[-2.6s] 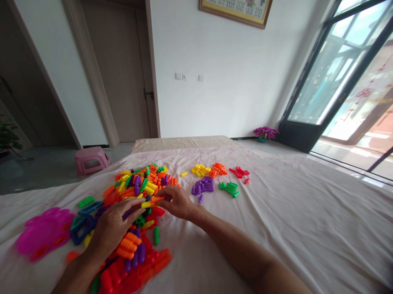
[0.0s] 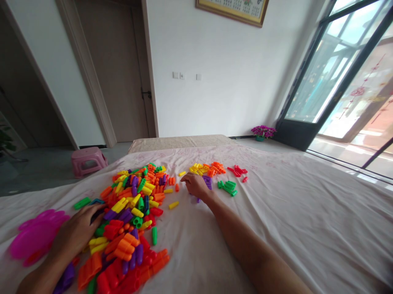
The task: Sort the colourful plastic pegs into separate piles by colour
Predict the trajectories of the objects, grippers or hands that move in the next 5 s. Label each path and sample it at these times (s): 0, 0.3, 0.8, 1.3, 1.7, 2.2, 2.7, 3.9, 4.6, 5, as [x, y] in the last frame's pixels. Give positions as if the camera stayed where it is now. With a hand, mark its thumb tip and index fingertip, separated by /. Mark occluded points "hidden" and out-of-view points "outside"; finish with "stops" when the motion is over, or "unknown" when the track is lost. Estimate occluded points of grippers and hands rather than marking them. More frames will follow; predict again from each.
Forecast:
right hand: [188, 182]/[180, 182] [186, 185]/[180, 186] [186, 186]/[180, 186] [184, 188]/[179, 189] [177, 196]/[172, 193] [171, 203]/[165, 201] [170, 208]/[164, 199] [170, 203]/[166, 199] [168, 203]/[166, 198] [171, 200]/[167, 197]

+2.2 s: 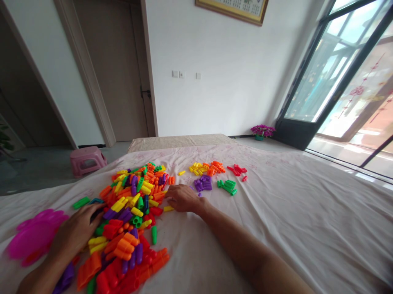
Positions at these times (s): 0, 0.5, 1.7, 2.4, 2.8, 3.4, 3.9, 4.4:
left hand: [103, 211]/[104, 206] [103, 212]/[104, 206] [103, 211]/[104, 206] [102, 211]/[103, 206] [101, 211]/[103, 207] [104, 210]/[104, 208] [94, 207]/[99, 205] [62, 212]/[69, 208]
right hand: [171, 202]/[165, 200] [170, 207]/[164, 198] [170, 202]/[166, 198] [168, 202]/[165, 197] [171, 199]/[167, 196] [192, 172]/[190, 168] [210, 167]/[207, 160] [211, 169]/[209, 166]

